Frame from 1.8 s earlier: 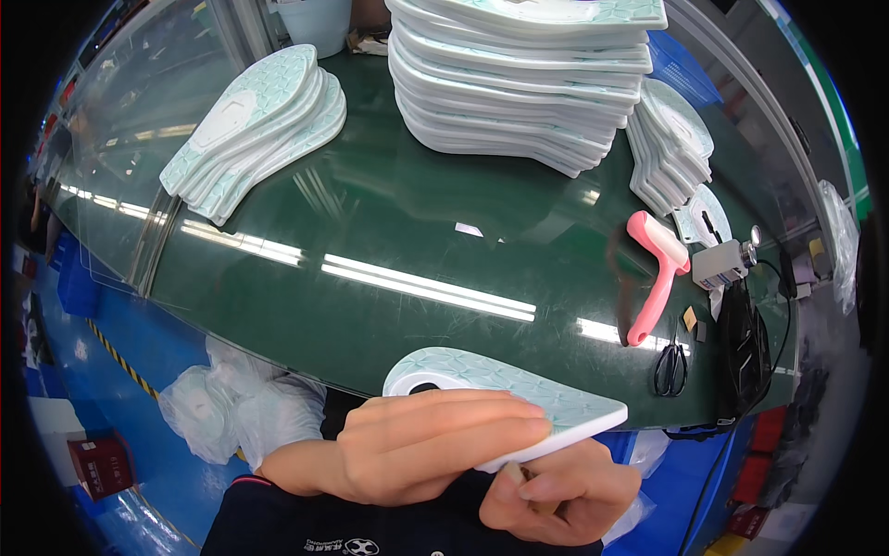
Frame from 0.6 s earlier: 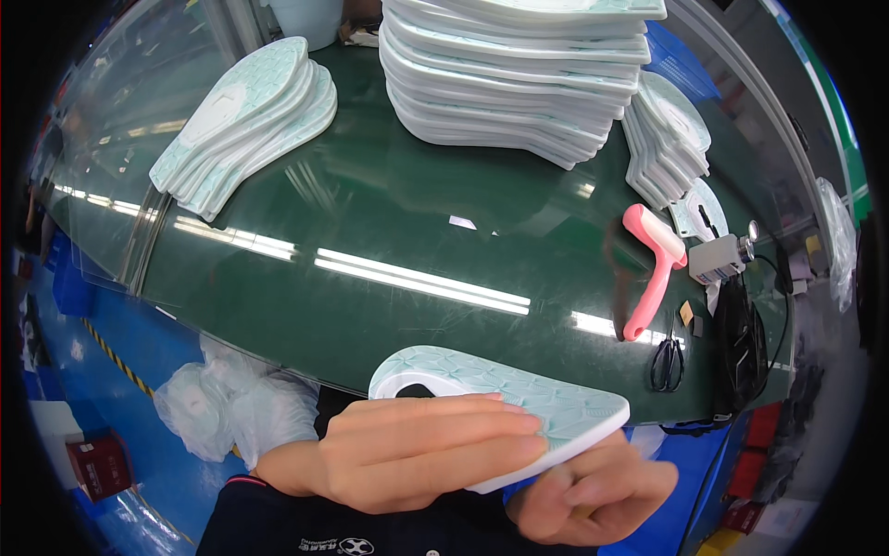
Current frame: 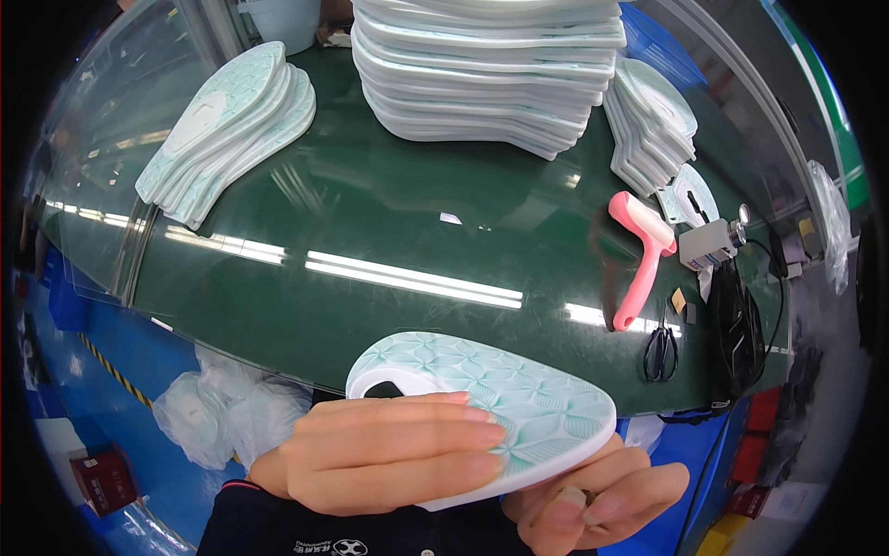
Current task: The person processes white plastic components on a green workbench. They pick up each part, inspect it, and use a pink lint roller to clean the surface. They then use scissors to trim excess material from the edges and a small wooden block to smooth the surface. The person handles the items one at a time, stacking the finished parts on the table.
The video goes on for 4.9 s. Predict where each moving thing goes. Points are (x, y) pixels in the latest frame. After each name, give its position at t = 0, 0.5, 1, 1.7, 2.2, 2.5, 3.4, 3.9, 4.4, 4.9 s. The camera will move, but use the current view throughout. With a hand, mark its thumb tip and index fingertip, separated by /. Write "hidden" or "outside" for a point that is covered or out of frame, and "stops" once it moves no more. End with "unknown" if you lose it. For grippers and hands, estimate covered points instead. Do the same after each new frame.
pair of white plastic panels with teal pattern: (483, 407) (483, 403) (455, 399) (457, 371) (482, 395) (507, 379) (522, 404) (497, 380) (475, 366) (478, 377)
small tan block: (586, 500) (597, 373) (593, 303) (593, 303) (593, 303) (593, 303) (593, 303) (593, 303) (579, 304) (563, 467)
left hand: (459, 472)/(490, 453) (446, 460)/(469, 444) (388, 458)/(416, 432) (377, 415)/(348, 360) (397, 420)/(363, 392) (432, 403)/(358, 312) (495, 466)/(506, 410) (452, 405)/(456, 373) (421, 400)/(436, 376) (447, 431)/(475, 412)
right hand: (547, 500)/(607, 497) (553, 451)/(596, 467) (632, 312)/(635, 297) (507, 412)/(523, 392) (526, 423)/(554, 418) (532, 421)/(556, 422) (532, 455)/(550, 448) (547, 418)/(583, 394) (588, 316)/(605, 301) (572, 480)/(610, 426)

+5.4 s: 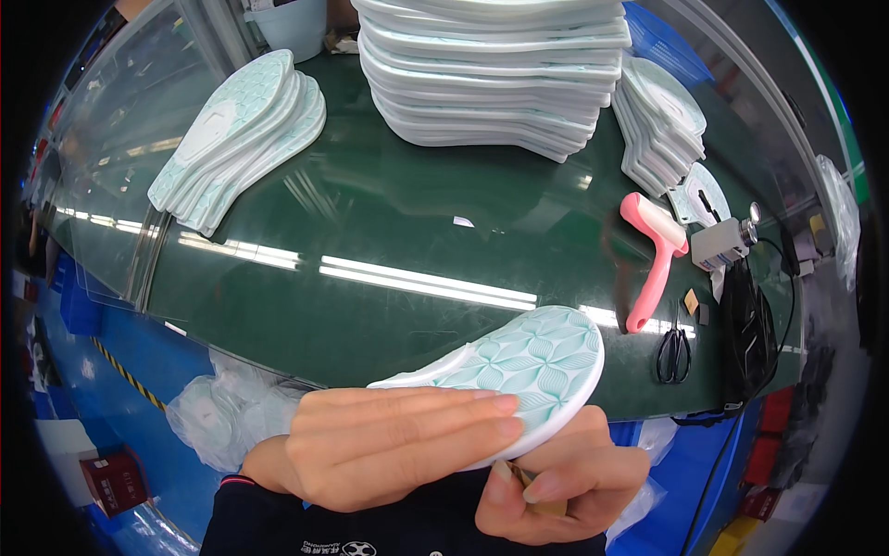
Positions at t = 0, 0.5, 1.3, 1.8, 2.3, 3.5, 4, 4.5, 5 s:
pair of white plastic panels with teal pattern: (493, 381) (493, 388) (496, 386) (507, 395) (502, 388) (497, 391) (505, 392) (511, 398) (502, 387)
small tan block: (539, 491) (559, 479) (542, 484) (568, 481) (556, 474) (541, 479) (541, 477) (566, 489) (564, 463)
left hand: (472, 439)/(491, 417) (478, 439)/(491, 418) (482, 439)/(499, 415) (474, 443)/(496, 418) (481, 440)/(494, 418) (485, 450)/(492, 431) (487, 447)/(498, 430) (481, 459)/(503, 442) (484, 442)/(501, 424)
right hand: (494, 465)/(562, 469) (477, 468)/(535, 477) (474, 454)/(540, 466) (473, 481)/(531, 481) (491, 454)/(543, 467) (498, 470)/(559, 481) (484, 468)/(552, 479) (528, 485)/(586, 495) (495, 462)/(567, 475)

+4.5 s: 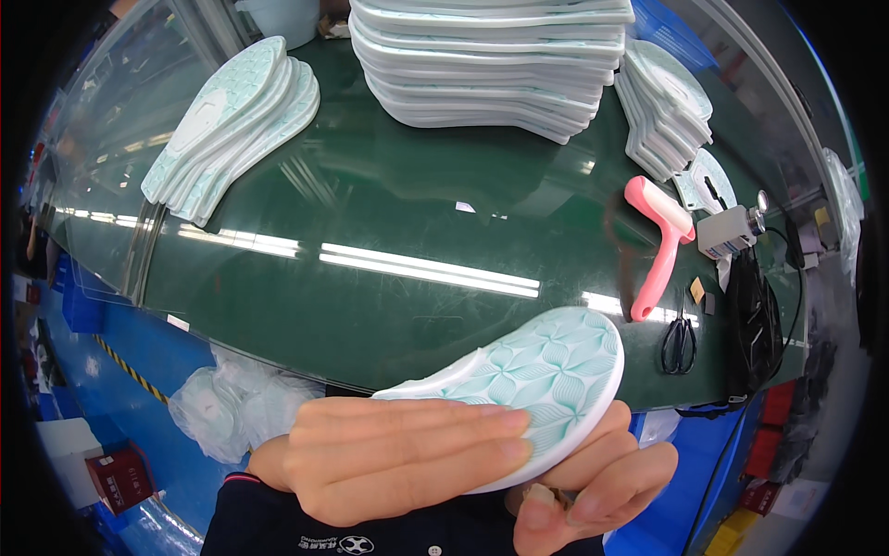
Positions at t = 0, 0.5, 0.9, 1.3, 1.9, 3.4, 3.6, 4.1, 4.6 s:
pair of white plastic panels with teal pattern: (507, 393) (497, 380) (497, 376) (491, 378) (465, 343) (444, 377) (443, 375) (451, 345) (451, 353)
small tan block: (563, 498) (562, 471) (554, 471) (659, 337) (587, 288) stops
left hand: (474, 458)/(497, 441) (479, 438)/(496, 421) (477, 430)/(495, 410) (448, 433)/(476, 415) (360, 403)/(314, 334) (412, 359)/(415, 325) (401, 355)/(404, 326) (392, 321)/(387, 286) (392, 326)/(387, 295)
right hand: (524, 487)/(585, 500) (489, 461)/(565, 478) (496, 449)/(559, 462) (643, 316)/(661, 305) (498, 425)/(519, 327) (495, 438)/(505, 402) (495, 430)/(524, 383) (500, 404)/(538, 365) (501, 406)/(530, 380)

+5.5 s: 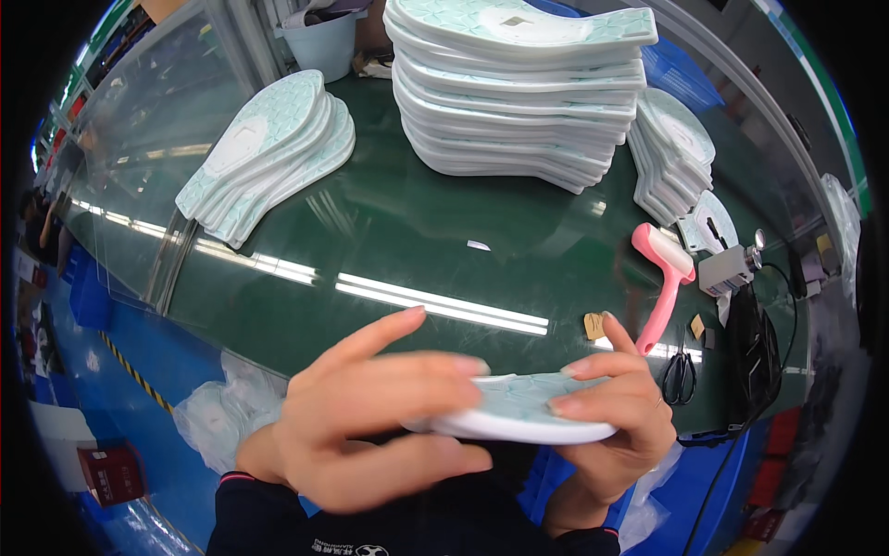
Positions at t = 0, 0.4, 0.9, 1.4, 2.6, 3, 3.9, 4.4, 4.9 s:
pair of white plastic panels with teal pattern: (507, 403) (483, 422) (488, 428) (471, 398) (515, 20) stops
white plastic panel with teal pattern: (247, 136) (247, 136) (247, 136) (247, 136) (247, 136) (247, 136) (247, 136) (247, 136) (240, 104)
left hand: (465, 472)/(458, 424) (453, 453)/(450, 447) (460, 468)/(453, 469) (443, 413)/(443, 396) (464, 23)/outside (524, 60)/(536, 37) (517, 108)/(543, 60) (345, 104)/(326, 51) (209, 94)/(211, 92)
right hand: (534, 427)/(559, 407) (520, 451)/(538, 402) (518, 458)/(528, 414) (540, 417)/(570, 337) (707, 38)/(730, 13) unknown

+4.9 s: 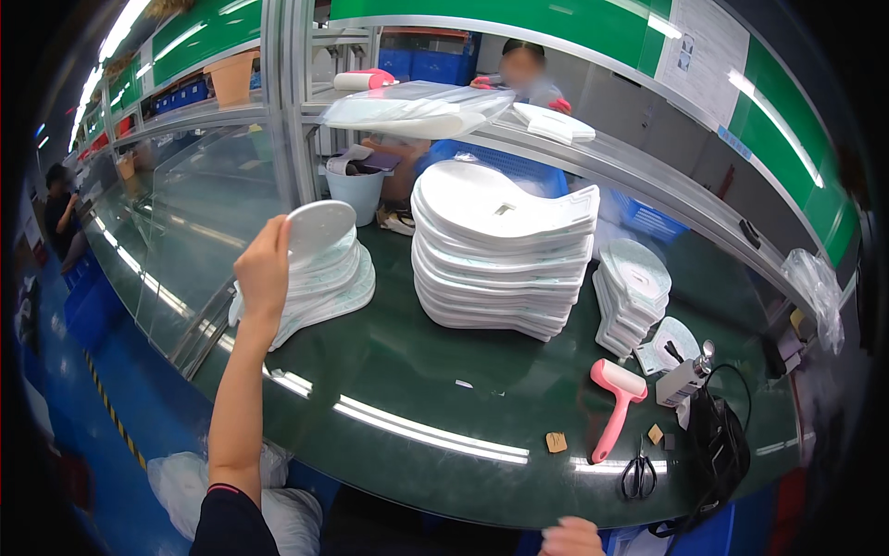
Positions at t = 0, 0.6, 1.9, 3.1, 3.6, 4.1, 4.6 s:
white plastic panel with teal pattern: (306, 239) (498, 414) (561, 420) (547, 433) (547, 436) (531, 426) (523, 409)
left hand: (286, 223)/(285, 220) (466, 476)/(490, 442) (449, 467)/(459, 425) (432, 458)/(435, 430) (432, 464)/(435, 436) (399, 441)/(396, 422) (368, 415)/(372, 394)
right hand: outside (507, 497)/(525, 436) (585, 496)/(669, 451) (646, 484)/(638, 444) (648, 483)/(633, 442) (633, 477)/(610, 433) (642, 460)/(607, 412)

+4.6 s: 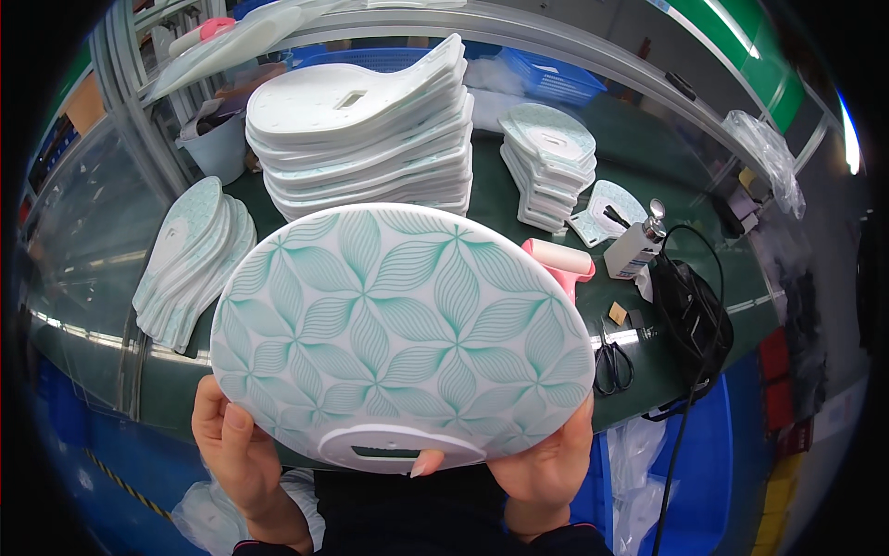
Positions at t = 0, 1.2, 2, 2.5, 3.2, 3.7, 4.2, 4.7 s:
white plastic panel with teal pattern: (403, 345) (423, 448) (496, 315) (504, 283) (493, 302) (496, 281) (354, 357) (397, 385)
left hand: (232, 407)/(238, 376) (341, 376)/(373, 377) (354, 486)/(385, 400) (408, 510)/(436, 435) (390, 510)/(433, 454) (379, 427)/(350, 332) (224, 353)/(290, 274) (202, 372)/(278, 287)
right hand: (602, 375)/(532, 316) (517, 462)/(499, 394) (630, 380)/(554, 334) (676, 211)/(576, 141) (648, 205)/(549, 144) (595, 252)/(534, 193) (430, 451)/(415, 415) (474, 465)/(459, 383)

